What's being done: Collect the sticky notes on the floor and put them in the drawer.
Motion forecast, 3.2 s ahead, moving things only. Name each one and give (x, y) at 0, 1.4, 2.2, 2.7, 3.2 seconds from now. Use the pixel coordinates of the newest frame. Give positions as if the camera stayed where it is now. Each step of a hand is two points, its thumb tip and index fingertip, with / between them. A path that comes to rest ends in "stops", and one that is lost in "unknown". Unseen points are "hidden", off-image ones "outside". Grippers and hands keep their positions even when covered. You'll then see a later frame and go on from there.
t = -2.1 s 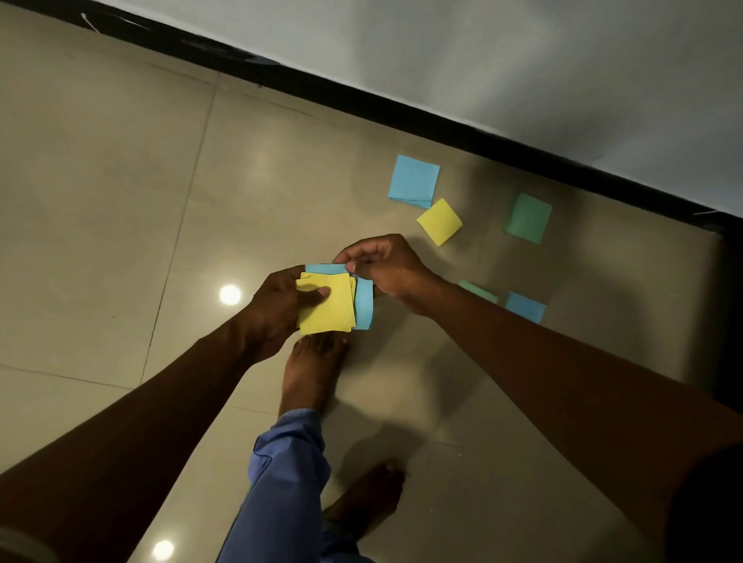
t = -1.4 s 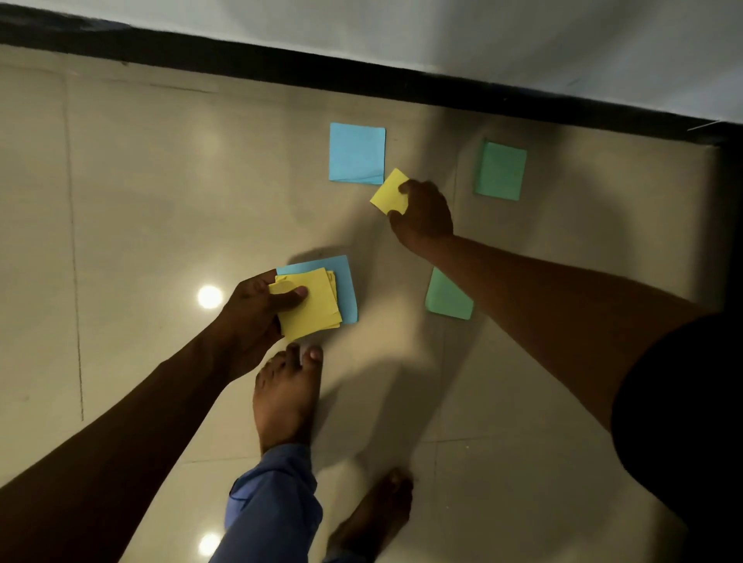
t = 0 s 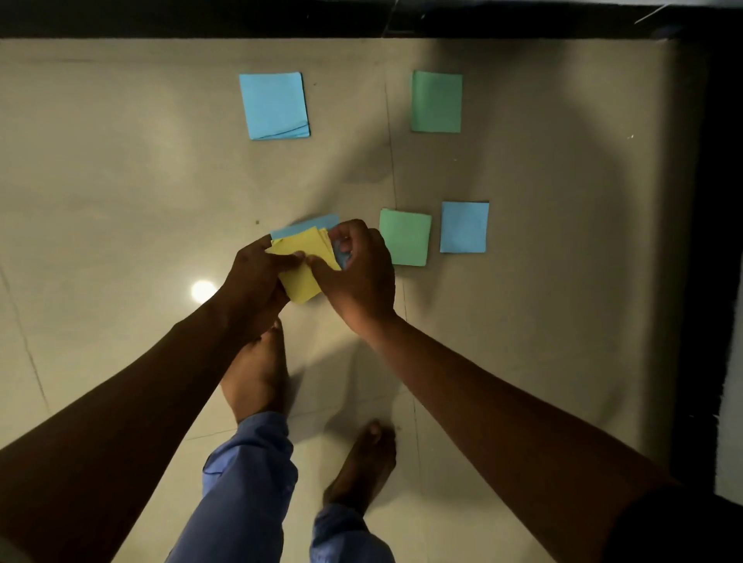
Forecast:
stack of sticky notes with yellow top: (304, 262) (320, 291) (313, 291) (315, 304) (326, 304)
green sticky note: (405, 237) (371, 255) (371, 295) (373, 305) (365, 315)
left hand: (302, 255)/(305, 237) (315, 290)/(321, 266) (311, 292)/(314, 262) (288, 341)/(280, 324) (315, 313)/(309, 289)
right hand: (312, 253)/(332, 237) (387, 263)/(384, 246) (381, 289)/(359, 262) (359, 269)/(348, 265) (330, 264)/(319, 268)

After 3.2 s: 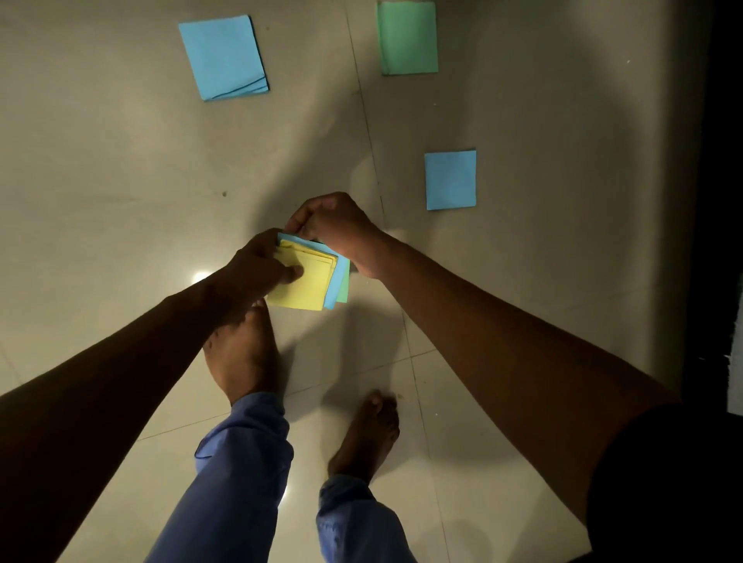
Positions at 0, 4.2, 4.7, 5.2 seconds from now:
stack of sticky notes with yellow top: (304, 275) (167, 231) (175, 241) (179, 247)
right hand: (303, 231)/(291, 236) (160, 160)/(188, 181) (224, 71)/(209, 9) (237, 82)/outside

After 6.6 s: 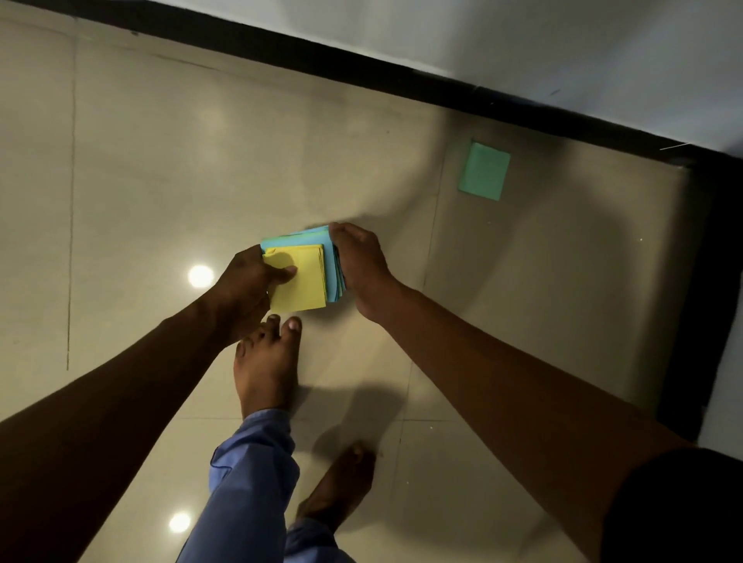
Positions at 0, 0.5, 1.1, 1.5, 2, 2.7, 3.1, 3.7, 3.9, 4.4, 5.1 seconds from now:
stack of sticky notes with yellow top: (300, 273) (310, 267) (295, 275) (294, 272) (295, 277) (289, 271) (297, 271) (305, 281) (294, 310) (301, 335) (325, 331)
small pile of green sticky notes: (484, 171) (484, 171) (474, 167) (476, 172) (474, 169) (473, 178) (464, 194) (386, 275) (369, 325) (375, 278) (427, 312)
right hand: (331, 230)/(317, 238) (411, 216)/(412, 211) (466, 196)/(490, 143) (464, 200)/(492, 153) (457, 196)/(476, 180) (469, 188)/(507, 141) (481, 201)/(490, 188) (400, 305)/(407, 244) (370, 299)/(370, 277) (388, 271)/(376, 258) (386, 188)/(384, 192)

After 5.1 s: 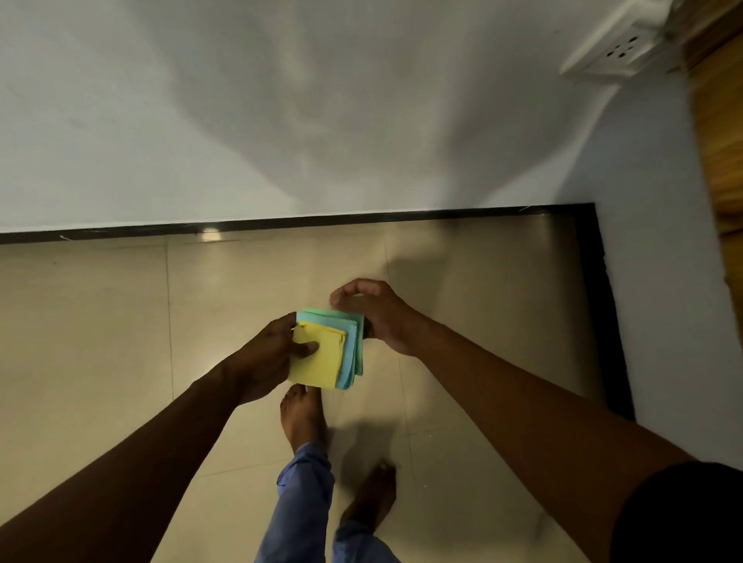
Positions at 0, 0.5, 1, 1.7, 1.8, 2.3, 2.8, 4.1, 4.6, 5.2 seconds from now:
stack of sticky notes with yellow top: (324, 352) (335, 330) hidden hidden hidden outside outside outside outside outside
small pile of green sticky notes: (355, 337) (386, 293) hidden hidden hidden hidden hidden hidden hidden hidden
left hand: (318, 348)/(324, 324) (327, 328)/(332, 292) unknown
right hand: (331, 303)/(333, 302) (394, 336)/(386, 324) unknown

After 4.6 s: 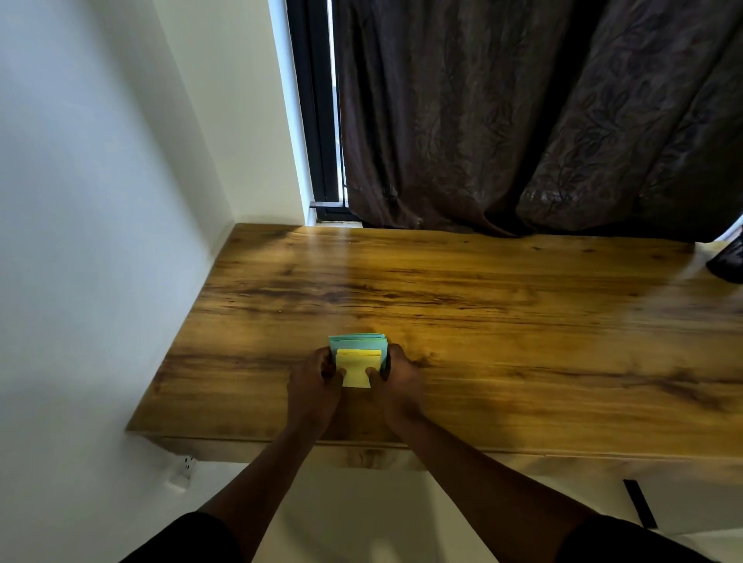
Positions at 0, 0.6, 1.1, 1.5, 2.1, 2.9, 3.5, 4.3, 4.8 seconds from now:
stack of sticky notes with yellow top: (359, 361) (358, 357) (356, 375) (357, 382) stops
wooden desk drawer: (362, 457) (362, 457) (362, 457) (362, 457) (362, 457) (362, 457) (346, 459) (345, 536) outside
left hand: (343, 371)/(335, 351) (341, 365)/(336, 351) (340, 388)/(335, 376) (338, 392)/(331, 380) (337, 380)/(327, 372) (330, 475)/(337, 474) (309, 467)/(329, 452) outside outside/(324, 545)
right hand: (369, 368)/(383, 345) (370, 363)/(381, 344) (368, 381)/(381, 370) (364, 386)/(383, 368) (367, 380)/(388, 365) (354, 471)/(358, 472) (397, 482)/(396, 462) outside outside/(370, 553)

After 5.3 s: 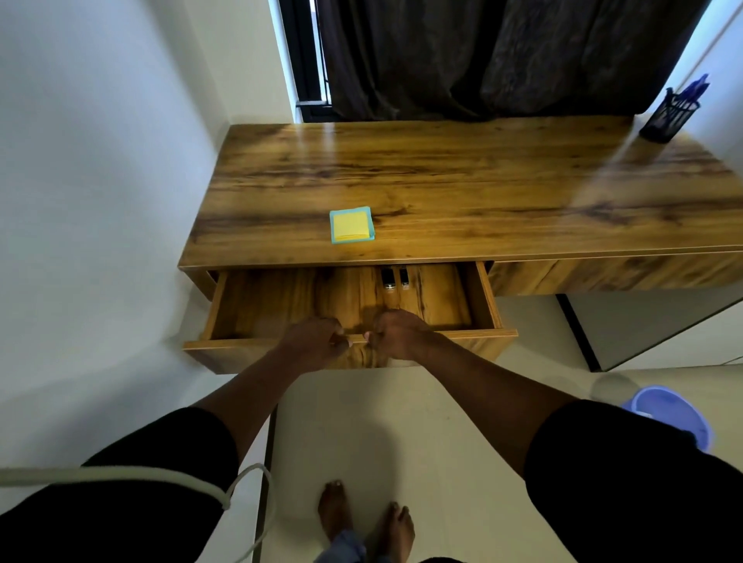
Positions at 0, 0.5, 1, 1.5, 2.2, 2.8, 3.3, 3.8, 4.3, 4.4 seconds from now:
wooden desk drawer: (352, 352) (352, 387) (352, 418) (353, 448) (356, 488) (356, 501) (362, 466) stops
left hand: (349, 341)/(340, 337) (355, 372)/(337, 367) (344, 388)/(341, 399) (343, 400)/(333, 426) (342, 420)/(333, 458) (344, 433)/(334, 471) (327, 264)/(332, 268) (340, 230)/(334, 219) (339, 238)/(334, 226) (340, 238)/(333, 225)
right hand: (366, 335)/(377, 340) (370, 371)/(377, 363) (367, 398)/(379, 398) (371, 420)/(382, 427) unknown

